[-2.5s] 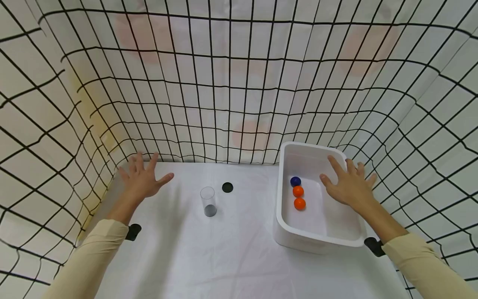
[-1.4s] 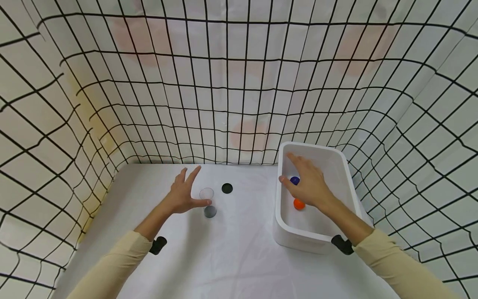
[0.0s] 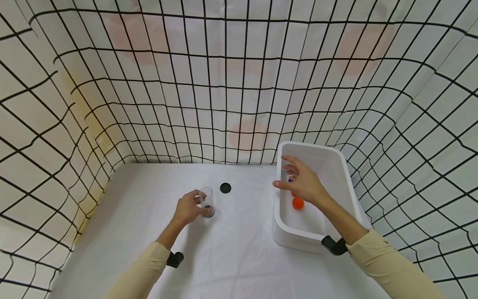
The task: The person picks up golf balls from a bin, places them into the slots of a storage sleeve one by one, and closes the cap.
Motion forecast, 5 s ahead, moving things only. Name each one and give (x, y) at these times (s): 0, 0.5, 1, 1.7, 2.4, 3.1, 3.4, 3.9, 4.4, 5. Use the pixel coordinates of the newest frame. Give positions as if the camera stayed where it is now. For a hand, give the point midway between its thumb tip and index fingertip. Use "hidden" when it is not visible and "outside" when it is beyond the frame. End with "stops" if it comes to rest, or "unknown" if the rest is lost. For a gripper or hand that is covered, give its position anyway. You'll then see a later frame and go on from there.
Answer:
clear plastic storage sleeve: (208, 203) (206, 198) (204, 192) (206, 189) (205, 190) (205, 191) (204, 192) (203, 192) (204, 192) (210, 189)
orange golf ball: (298, 203) (298, 203) (298, 203) (298, 203) (298, 203) (298, 203) (298, 203) (297, 202) (294, 196) (289, 170)
left hand: (212, 203) (210, 198) (209, 190) (212, 187) (212, 188) (211, 189) (209, 190) (209, 190) (209, 189) (217, 187)
right hand: (281, 170) (283, 166) (291, 154) (297, 163) (297, 185) (300, 197) (299, 198) (298, 200) (295, 194) (290, 168)

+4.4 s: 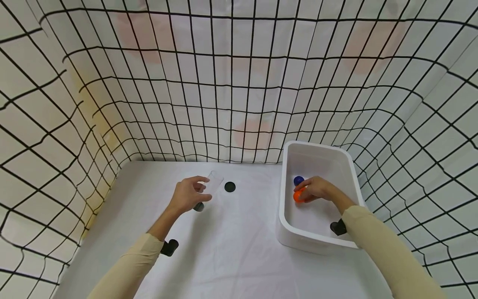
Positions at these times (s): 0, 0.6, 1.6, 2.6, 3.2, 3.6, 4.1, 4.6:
clear plastic storage sleeve: (208, 191) (214, 188) (235, 183) (236, 182) (232, 183) (224, 185) stops
orange golf ball: (299, 197) (294, 170) (253, 169) hidden (220, 198) hidden hidden hidden
left hand: (214, 188) (222, 186) (240, 185) (241, 183) (236, 183) (229, 184) stops
right hand: (299, 194) (296, 168) (256, 166) (252, 172) (264, 162) (291, 154) (299, 167) (303, 178)

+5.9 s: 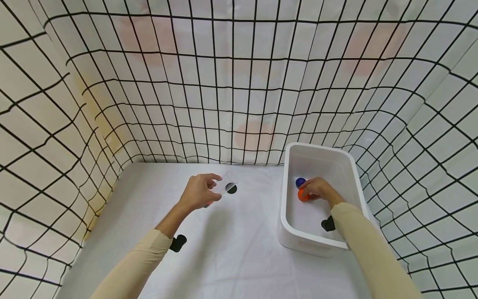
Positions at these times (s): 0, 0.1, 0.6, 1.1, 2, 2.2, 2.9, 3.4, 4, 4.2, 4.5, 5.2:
clear plastic storage sleeve: (220, 188) (220, 188) (221, 187) (226, 186) (236, 183) (237, 183) (236, 183) (237, 183) (233, 184) (230, 185) (228, 186) (224, 187)
orange golf ball: (303, 194) (303, 194) (304, 178) (298, 160) (255, 170) (253, 173) (251, 175) (241, 183) (228, 187) (227, 187) (224, 188) (220, 188)
left hand: (225, 187) (225, 187) (225, 187) (231, 186) (240, 185) (241, 184) (241, 184) (241, 185) (237, 186) (235, 186) (232, 187) (228, 188)
right hand: (304, 193) (304, 193) (304, 175) (299, 156) (256, 167) (254, 170) (252, 172) (252, 173) (268, 162) (282, 156) (297, 157) (301, 172)

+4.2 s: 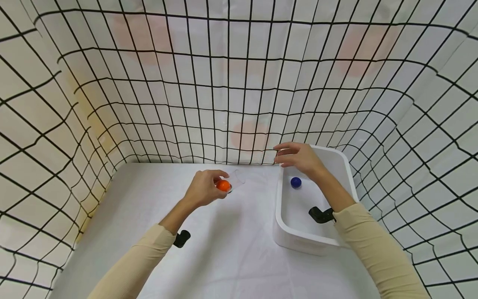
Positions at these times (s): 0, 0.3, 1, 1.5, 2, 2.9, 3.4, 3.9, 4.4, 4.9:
clear plastic storage sleeve: (226, 184) (225, 185) (220, 186) (216, 187) (213, 188) (214, 188) (216, 187) (221, 186) (227, 187) (228, 187)
orange golf ball: (223, 186) (221, 187) (217, 187) (213, 188) (210, 189) (211, 189) (213, 188) (218, 186) (223, 188) (225, 188)
blue golf ball: (296, 182) (296, 182) (296, 182) (296, 182) (296, 183) (297, 186) (298, 169) (288, 157) (254, 168) (246, 178)
left hand: (231, 186) (228, 186) (224, 187) (221, 188) (217, 188) (217, 188) (220, 188) (225, 186) (230, 188) (232, 189)
right hand: (278, 155) (292, 156) (296, 171) (296, 177) (297, 182) (298, 186) (298, 169) (288, 155) (254, 167) (245, 176)

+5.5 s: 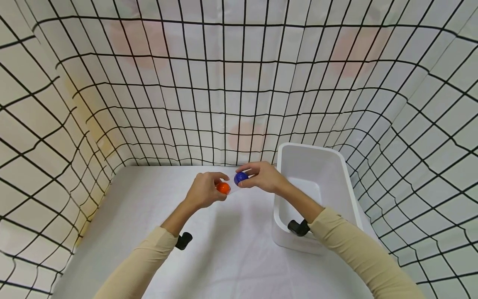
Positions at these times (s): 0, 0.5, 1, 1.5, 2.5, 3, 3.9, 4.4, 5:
clear plastic storage sleeve: (226, 188) (225, 187) (224, 187) (211, 187) (181, 192) (180, 193) (181, 192) (183, 193) (194, 197)
orange golf ball: (223, 189) (222, 189) (221, 189) (210, 188) (180, 193) (178, 194) (179, 193) (182, 194) (193, 198)
blue golf ball: (241, 179) (239, 179) (232, 183) (219, 181) (188, 185) (187, 185) (187, 186) (190, 186) (200, 189)
round black cap: (224, 189) (224, 189) (224, 189) (224, 189) (224, 189) (224, 189) (223, 189) (223, 189) (217, 178)
left hand: (231, 189) (230, 189) (230, 189) (218, 187) (187, 191) (187, 192) (187, 192) (189, 192) (199, 195)
right hand: (241, 178) (240, 178) (239, 178) (235, 169) (222, 168) (227, 183) (227, 190) (226, 190) (222, 177)

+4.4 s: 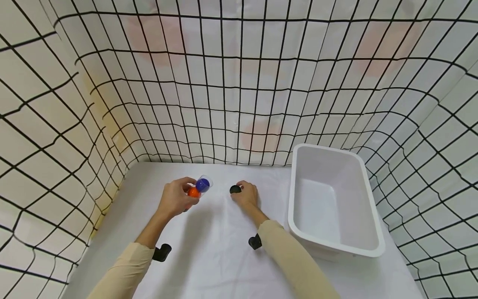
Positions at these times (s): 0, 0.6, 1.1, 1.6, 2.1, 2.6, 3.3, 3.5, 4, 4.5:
clear plastic storage sleeve: (196, 192) (207, 196) (217, 196) (224, 196) stops
orange golf ball: (194, 193) (205, 197) (216, 196) (223, 197) stops
blue golf ball: (202, 185) (212, 189) (222, 188) (229, 190) (229, 190) stops
round black cap: (235, 189) (231, 178) (236, 171) (239, 174) (237, 177) (235, 182) (233, 186) stops
left hand: (202, 191) (212, 195) (222, 195) (229, 195) stops
right hand: (237, 190) (234, 176) (237, 169) (239, 172) (237, 175) (238, 184) (234, 186) stops

